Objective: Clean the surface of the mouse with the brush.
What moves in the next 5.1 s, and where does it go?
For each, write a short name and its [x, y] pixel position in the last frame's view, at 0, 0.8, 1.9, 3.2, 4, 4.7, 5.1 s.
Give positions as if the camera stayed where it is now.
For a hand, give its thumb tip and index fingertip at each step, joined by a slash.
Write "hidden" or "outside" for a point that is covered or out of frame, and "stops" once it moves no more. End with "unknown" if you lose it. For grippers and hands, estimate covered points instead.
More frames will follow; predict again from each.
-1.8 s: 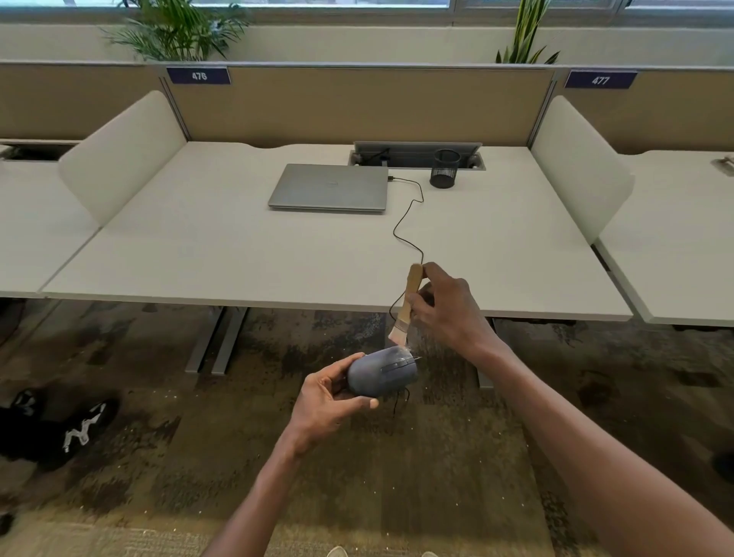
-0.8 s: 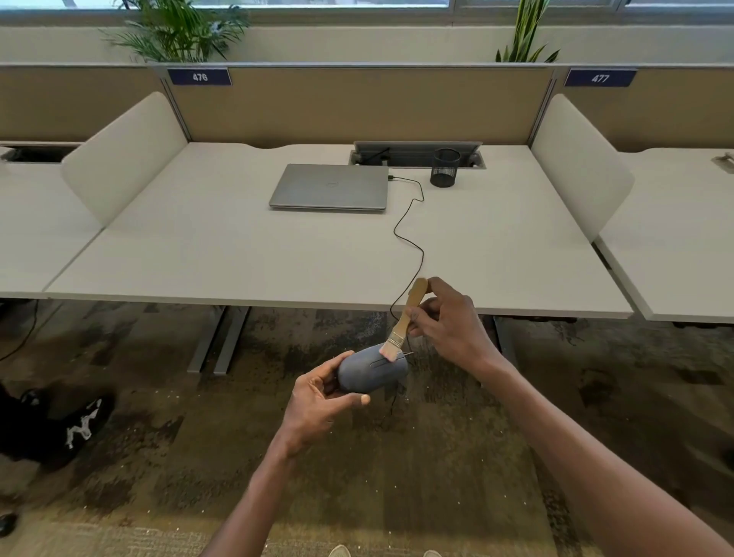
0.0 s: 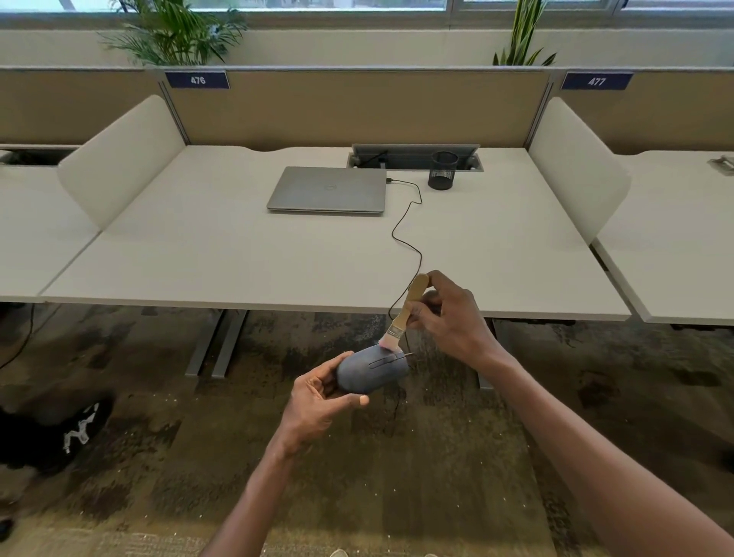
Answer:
small wooden-handled brush: [405, 312] [395, 317] [403, 316] [413, 311] [369, 305] [389, 293] [401, 294]
right hand: [410, 302]/[415, 296] [407, 307]/[405, 301] [418, 309]/[413, 302] [436, 303]/[421, 297] [370, 292]/[379, 283] [393, 279]/[402, 273] [406, 282]/[414, 278]

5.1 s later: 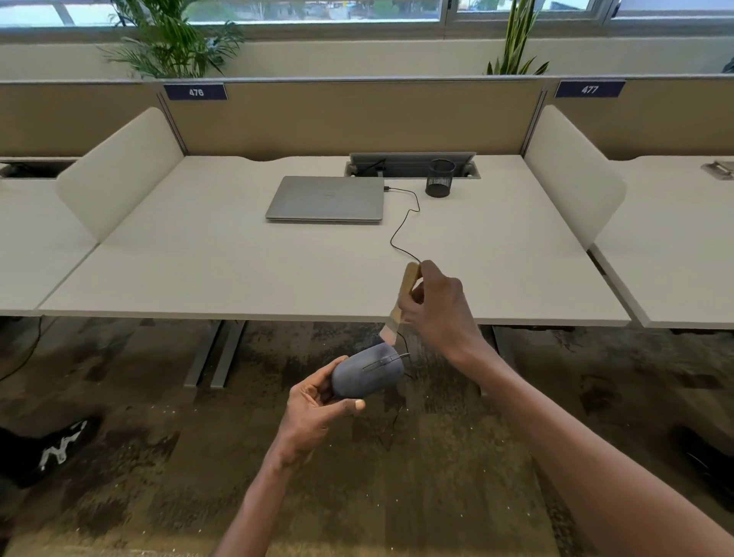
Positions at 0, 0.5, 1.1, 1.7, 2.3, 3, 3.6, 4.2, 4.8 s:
dark gray wired mouse: [367, 371] [368, 369] [369, 368] [367, 368] [374, 370] [370, 369] [361, 367] [355, 361] [362, 359]
small wooden-handled brush: [400, 304] [404, 312] [402, 307] [391, 317] [368, 314] [365, 317] [363, 332] [401, 329] [430, 310]
right hand: [405, 292]/[414, 287] [408, 302]/[414, 296] [405, 297]/[414, 289] [413, 309]/[394, 301] [370, 300]/[377, 292] [369, 304]/[378, 297] [364, 319]/[372, 307] [402, 323]/[413, 310] [437, 303]/[449, 292]

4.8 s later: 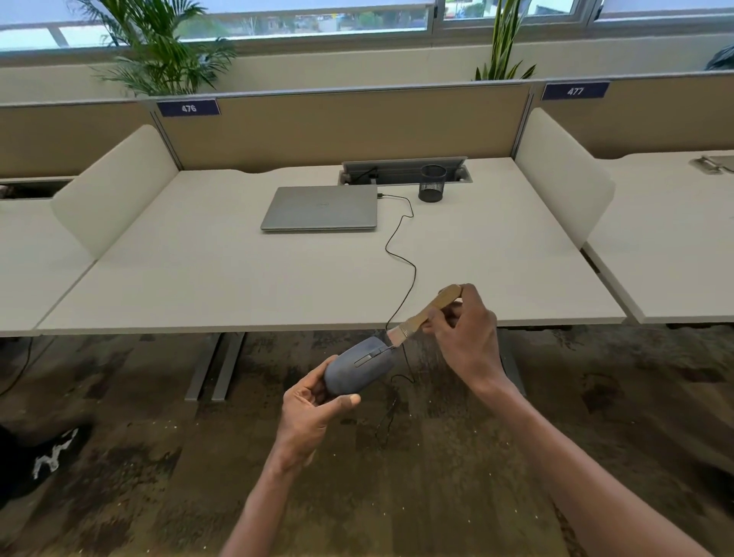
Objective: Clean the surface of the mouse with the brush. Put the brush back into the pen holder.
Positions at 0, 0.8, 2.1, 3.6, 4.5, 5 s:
dark gray wired mouse: [359, 366] [359, 374] [305, 347] [394, 240] [421, 208] [420, 199]
small wooden-handled brush: [424, 315] [402, 311] [402, 331] [469, 198] [448, 145] [433, 168]
left hand: [360, 407]/[340, 361] [356, 415]/[339, 365] [296, 384]/[289, 339] [408, 255]/[377, 243] [438, 223]/[413, 211] [437, 211]/[412, 203]
right hand: [431, 308]/[442, 296] [409, 299]/[414, 284] [407, 317]/[412, 309] [479, 193]/[484, 188] [461, 134]/[458, 133] [441, 152]/[441, 155]

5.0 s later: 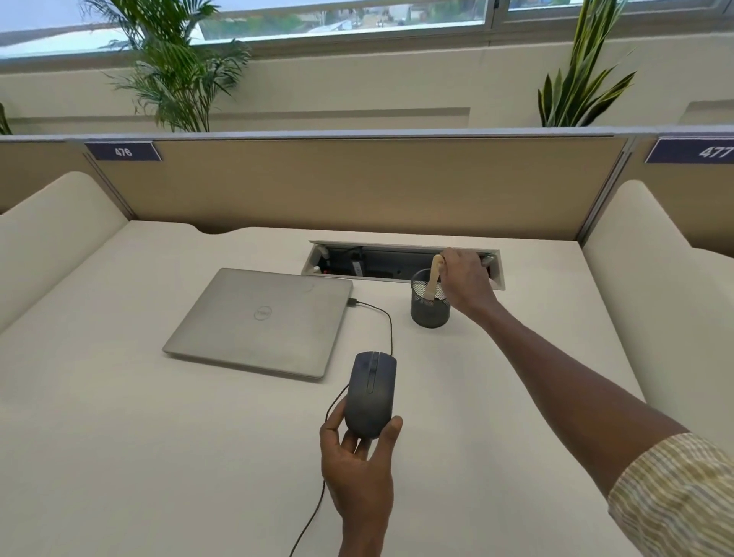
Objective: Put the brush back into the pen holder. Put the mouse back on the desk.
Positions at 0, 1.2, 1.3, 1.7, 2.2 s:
dark gray wired mouse: [370, 394] [371, 411] [372, 422] [384, 447] [388, 448]
left hand: [400, 426]/[353, 402] [397, 439]/[354, 419] [399, 449]/[357, 431] [410, 486]/[369, 444] [409, 490]/[383, 460]
right hand: [446, 262]/[446, 264] [416, 385]/[413, 400] [409, 406]/[402, 416] [409, 443]/[394, 453] [414, 441]/[410, 468]

